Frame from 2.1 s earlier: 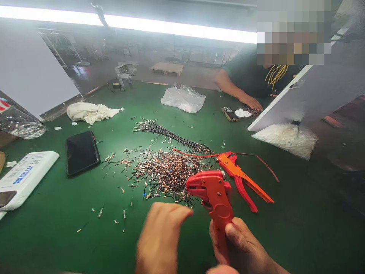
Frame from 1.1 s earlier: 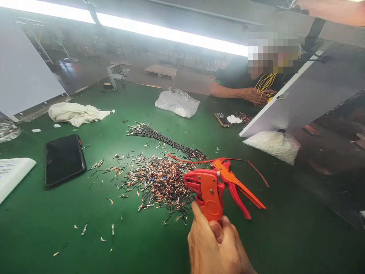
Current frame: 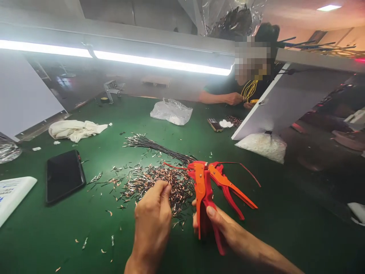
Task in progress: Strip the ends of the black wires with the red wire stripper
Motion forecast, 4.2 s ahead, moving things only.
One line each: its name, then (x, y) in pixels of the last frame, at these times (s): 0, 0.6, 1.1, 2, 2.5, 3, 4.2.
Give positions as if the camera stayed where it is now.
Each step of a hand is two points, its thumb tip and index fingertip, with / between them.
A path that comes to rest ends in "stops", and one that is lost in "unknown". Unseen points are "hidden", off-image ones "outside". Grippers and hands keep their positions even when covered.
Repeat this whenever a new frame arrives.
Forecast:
red and orange wire stripper: (201, 190) (192, 181) (195, 193) (204, 213) (203, 227) (204, 231) (189, 221)
black wire with blue-sleeved terminal: hidden hidden hidden (170, 191) (180, 199) hidden hidden
left hand: (169, 187)/(172, 199) (191, 187)/(182, 175) (194, 200)/(195, 191) (186, 194)/(184, 193) (192, 204)/(191, 210) (192, 208)/(192, 217) (180, 195)/(178, 203)
right hand: (206, 205)/(193, 217) (189, 194)/(193, 180) (189, 204)/(193, 193) (204, 201)/(195, 221) (201, 207)/(193, 240) (199, 208)/(195, 240) (201, 210)/(202, 260)

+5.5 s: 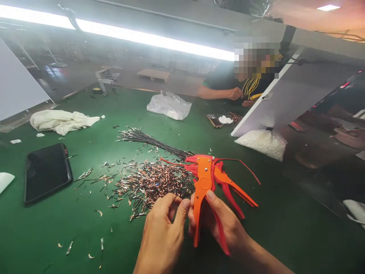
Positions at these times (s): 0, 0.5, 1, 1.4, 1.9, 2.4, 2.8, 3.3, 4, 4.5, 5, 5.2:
red and orange wire stripper: (205, 183) (206, 183) (194, 187) (191, 195) (207, 193) (205, 193) (201, 202) (201, 206) (202, 203) (200, 206) (200, 211) (198, 213)
black wire with blue-sleeved terminal: hidden hidden hidden hidden hidden hidden (109, 238) (113, 236) (165, 198) (105, 232) (101, 227) (100, 227)
left hand: (188, 199)/(186, 214) (197, 209)/(195, 212) (206, 210)/(192, 191) (195, 207)/(190, 196) (151, 195)/(159, 186) (151, 196)/(160, 194) (150, 196)/(160, 201) (154, 197)/(166, 203) (157, 200)/(166, 202) (151, 204)/(164, 206) (144, 204)/(162, 212) (144, 204)/(158, 214)
right hand: (208, 188)/(195, 207) (208, 191)/(191, 210) (185, 217)/(179, 198) (190, 218)/(185, 191) (218, 238)/(194, 226) (222, 238)/(200, 229) (218, 245)/(198, 239) (216, 247)/(198, 244) (218, 243)/(199, 238) (216, 228)/(198, 242) (207, 240)/(196, 246) (204, 240)/(192, 240)

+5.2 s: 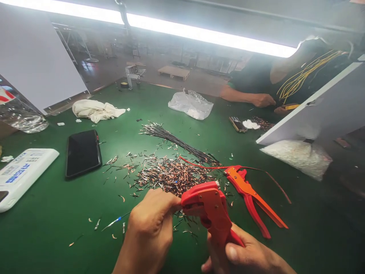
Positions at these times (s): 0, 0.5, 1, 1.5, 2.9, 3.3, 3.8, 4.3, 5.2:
red and orange wire stripper: (220, 219) (223, 215) (218, 216) (222, 219) (221, 218) (219, 215) (218, 217) (217, 215) (217, 212)
black wire with blue-sleeved terminal: (129, 213) (173, 200) (127, 212) (130, 203) (141, 201) (140, 202) (127, 204) (133, 197) (128, 214)
left hand: (169, 199)/(183, 212) (171, 198)/(176, 201) (165, 201)/(178, 203) (166, 202)/(177, 209) (176, 218)/(187, 219) (170, 215)/(186, 217) (167, 210)/(181, 209) (167, 215)/(178, 221) (165, 212)/(178, 206)
right hand: (228, 250)/(211, 246) (223, 242)/(214, 256) (230, 250)/(196, 233) (238, 251)/(205, 237) (227, 208)/(215, 258) (226, 207)/(213, 253) (223, 211)/(210, 254) unknown

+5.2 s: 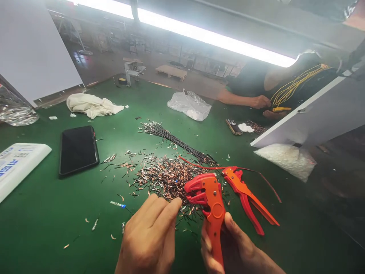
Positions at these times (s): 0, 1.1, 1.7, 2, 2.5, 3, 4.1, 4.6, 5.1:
red and orange wire stripper: (217, 210) (212, 209) (223, 211) (223, 212) (222, 214) (221, 218) (224, 227) (225, 220) (226, 217)
black wire with blue-sleeved terminal: (131, 212) (143, 216) (139, 210) (137, 207) (132, 210) (129, 213) (128, 210) (129, 208) (132, 203)
left hand: (168, 210)/(182, 204) (176, 209)/(186, 208) (177, 212)/(187, 207) (176, 214)/(186, 213) (173, 206)/(186, 208) (175, 207)/(186, 211) (167, 212)/(186, 220) (171, 208)/(184, 216) (175, 206)/(182, 213)
right hand: (220, 209)/(205, 245) (236, 240)/(204, 225) (229, 211)/(207, 230) (228, 212)/(208, 235) (226, 215)/(207, 237) (229, 218)/(207, 236) (231, 226)/(212, 254) (231, 223)/(219, 253) (229, 214)/(220, 257)

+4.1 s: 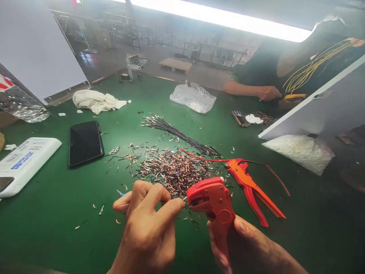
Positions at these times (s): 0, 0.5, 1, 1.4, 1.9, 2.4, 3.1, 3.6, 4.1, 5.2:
red and orange wire stripper: (224, 217) (225, 211) (226, 208) (229, 206) (223, 218) (232, 189) (234, 193) (230, 208) (219, 197) (233, 186)
black wire with blue-sleeved terminal: (127, 197) (128, 196) (130, 191) (142, 203) (186, 200) (202, 218) (220, 237) (232, 248) hidden hidden
left hand: (165, 201)/(183, 209) (169, 197)/(181, 205) (173, 196)/(180, 202) (177, 199)/(186, 200) (176, 200)/(188, 206) (193, 200)/(199, 196) (213, 231)/(219, 228) (246, 250)/(221, 261) (217, 235)/(203, 244) (210, 198)/(211, 187)
right hand: (231, 217)/(211, 241) (231, 213)/(219, 241) (229, 205)/(219, 245) (234, 206)/(220, 237) (231, 214)/(212, 250) (226, 233)/(213, 205) (219, 214)/(210, 215) (217, 237)/(212, 231) unknown

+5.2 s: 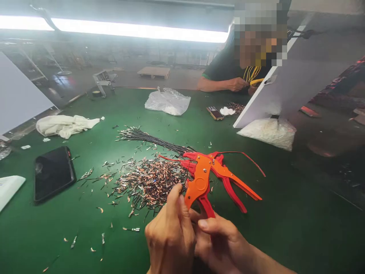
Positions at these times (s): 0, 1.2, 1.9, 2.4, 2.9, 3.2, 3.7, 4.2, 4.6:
red and orange wire stripper: (200, 184) (200, 192) (200, 196) (201, 197) (200, 197) (200, 203) (196, 208) (199, 198) (197, 202)
left hand: (180, 202)/(181, 191) (176, 203)/(185, 215) (174, 210)/(182, 220) (162, 203)/(172, 209) (174, 214)/(178, 204) (160, 211)/(169, 216) (174, 209)/(184, 216) (171, 216)/(181, 222) (171, 221)/(180, 233)
right hand: (200, 224)/(184, 206) (198, 218)/(190, 221) (200, 213)/(196, 229) (206, 223)/(187, 227) (214, 247)/(187, 225) (214, 259)/(181, 226) (197, 230)/(186, 236) (201, 215)/(193, 234) (196, 217)/(190, 233)

